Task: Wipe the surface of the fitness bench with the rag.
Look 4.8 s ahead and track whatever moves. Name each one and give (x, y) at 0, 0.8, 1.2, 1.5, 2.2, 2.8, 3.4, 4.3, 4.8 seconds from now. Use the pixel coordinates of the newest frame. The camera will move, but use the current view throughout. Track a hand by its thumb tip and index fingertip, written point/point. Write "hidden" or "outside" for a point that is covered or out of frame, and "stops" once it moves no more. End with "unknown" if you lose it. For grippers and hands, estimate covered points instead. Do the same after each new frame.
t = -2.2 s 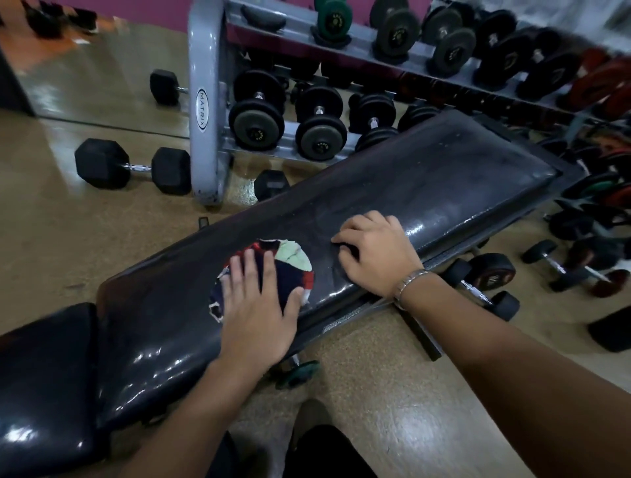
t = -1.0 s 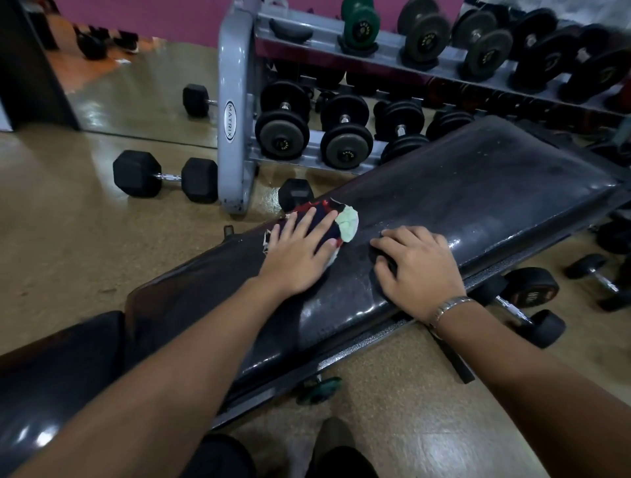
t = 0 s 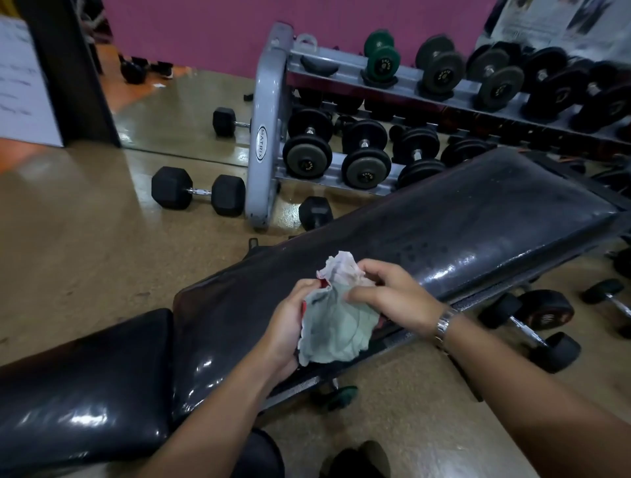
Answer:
round multicolored patchwork rag: (337, 313) (334, 283) (353, 282) (357, 287) (380, 291) (357, 267) (336, 239) (356, 238) (344, 240)
left hand: (324, 284)/(334, 287) (369, 281)/(350, 253) (386, 284)/(366, 254) (390, 282)/(369, 254) (411, 294)/(400, 259) (385, 263)/(373, 235) (361, 235)/(353, 216) (381, 235)/(379, 214) (368, 240)/(367, 220)
right hand: (346, 294)/(343, 286) (426, 257)/(427, 243) (439, 255)/(440, 242) stops

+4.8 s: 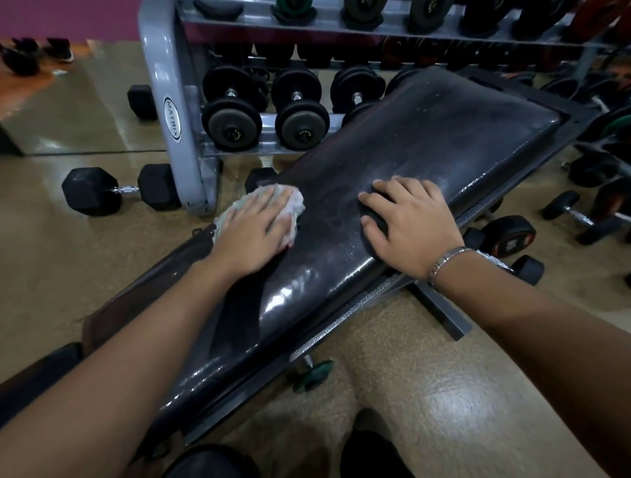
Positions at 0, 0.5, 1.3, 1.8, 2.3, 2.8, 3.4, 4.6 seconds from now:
round multicolored patchwork rag: (259, 218) (270, 202) (272, 205) (285, 209) (311, 231) (336, 230) (346, 228) (299, 181)
left hand: (285, 213)/(285, 188) (297, 193)/(293, 172) (299, 196)/(298, 174) (314, 206)/(315, 177) (341, 237)/(349, 204) (369, 230)/(371, 198) (376, 214)/(373, 186) (326, 170)/(321, 149)
right hand: (369, 216)/(369, 198) (370, 218)/(370, 200) (370, 215)/(371, 197) (367, 214)/(368, 196) (400, 202)/(377, 185) (410, 192)/(380, 177) (426, 176)/(412, 165) (410, 181)/(413, 174)

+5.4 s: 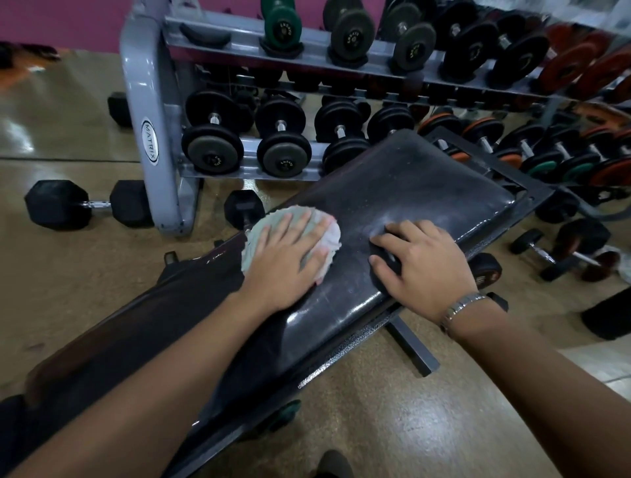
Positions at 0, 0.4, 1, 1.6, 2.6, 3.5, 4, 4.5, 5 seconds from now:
round multicolored patchwork rag: (291, 244) (301, 253) (324, 272) (345, 275) (351, 250) (329, 223) (317, 201) (343, 208) (336, 206)
left hand: (320, 245)/(322, 215) (329, 257)/(336, 225) (358, 284)/(368, 249) (383, 284)/(386, 247) (384, 252)/(387, 219) (364, 225)/(356, 193) (347, 194)/(345, 172) (371, 206)/(378, 181) (362, 198)/(356, 175)
right hand: (378, 256)/(379, 244) (383, 256)/(377, 243) (401, 259)/(387, 216) (426, 233)/(413, 220) (426, 234)/(410, 220) (426, 241)/(412, 227) (424, 237)/(409, 224) (432, 222)/(411, 215) (465, 210)/(446, 195)

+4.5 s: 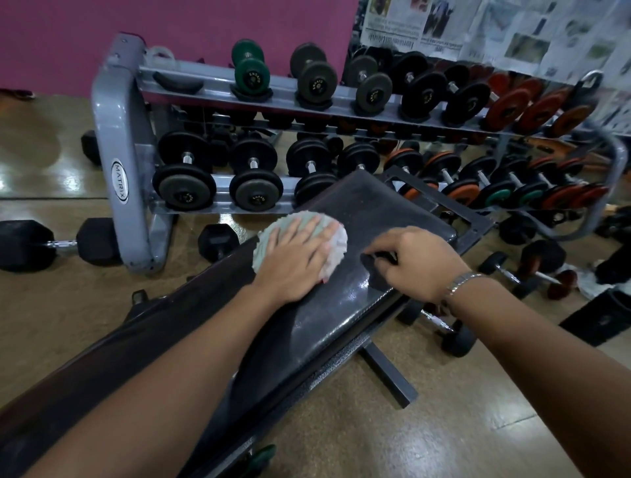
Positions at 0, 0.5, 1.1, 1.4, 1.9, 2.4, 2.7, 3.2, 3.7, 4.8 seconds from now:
round multicolored patchwork rag: (301, 245) (295, 243) (321, 256) (328, 267) (348, 269) (370, 274) (381, 278) (391, 255) (417, 245) (305, 261)
left hand: (327, 243)/(333, 219) (319, 235)/(314, 213) (347, 255)/(344, 224) (355, 270)/(357, 236) (365, 246)/(363, 229) (303, 256)/(311, 242) (312, 266)/(312, 248) (315, 259)/(315, 252) (315, 260)/(318, 253) (287, 264)/(284, 243)
right hand: (380, 257)/(362, 250) (410, 245)/(394, 231) (410, 244)/(393, 229) (411, 244)/(395, 230) (400, 241)/(388, 228) (352, 282)/(353, 267) (364, 282)/(364, 264) (370, 255)/(374, 241) (398, 248)/(397, 231) (339, 217)/(307, 232)

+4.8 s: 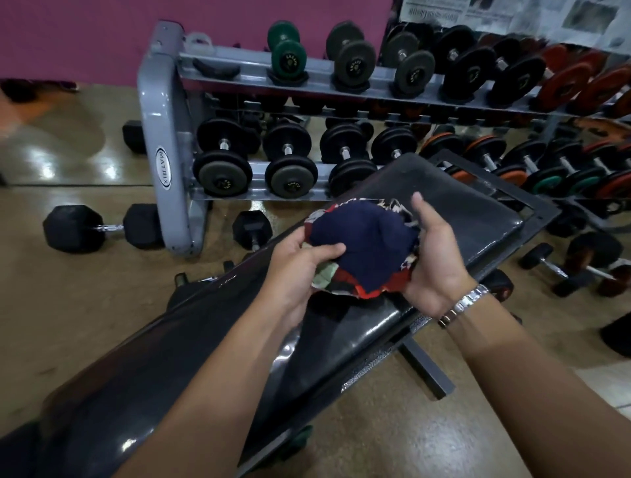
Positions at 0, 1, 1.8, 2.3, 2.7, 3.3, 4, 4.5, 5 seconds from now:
round multicolored patchwork rag: (363, 246) (358, 245) (474, 227) (462, 198) (465, 202) (462, 190) (440, 206) (421, 201) (440, 205)
left hand: (345, 249)/(340, 228) (341, 251)/(333, 229) (407, 249)/(410, 237) (390, 235)/(384, 216) (391, 231)/(386, 215) (380, 223)/(379, 213) stops
right hand: (402, 201)/(364, 217) (371, 237)/(377, 237) (468, 231)/(469, 214) (458, 187)/(454, 193) (460, 194)/(453, 193) (454, 186)/(450, 185) (437, 199)/(433, 197) (414, 197)/(412, 196) (432, 197)/(429, 192)

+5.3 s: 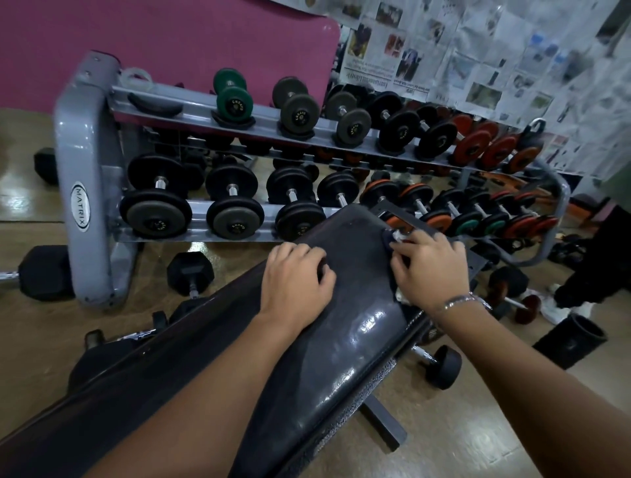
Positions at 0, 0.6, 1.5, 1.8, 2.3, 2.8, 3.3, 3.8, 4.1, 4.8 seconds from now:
round multicolored patchwork rag: (405, 261) (397, 242) (374, 229) (365, 224) (356, 211) (366, 213) (332, 216) (350, 214) (350, 218) (335, 221)
right hand: (400, 257)/(398, 250) (392, 237)/(389, 236) (370, 224)/(367, 221) (360, 216)/(356, 215) (351, 204)/(348, 205) (372, 213)/(355, 209) (347, 217)/(321, 214) (359, 218)/(334, 209) (350, 227)/(336, 213) (344, 231)/(321, 222)

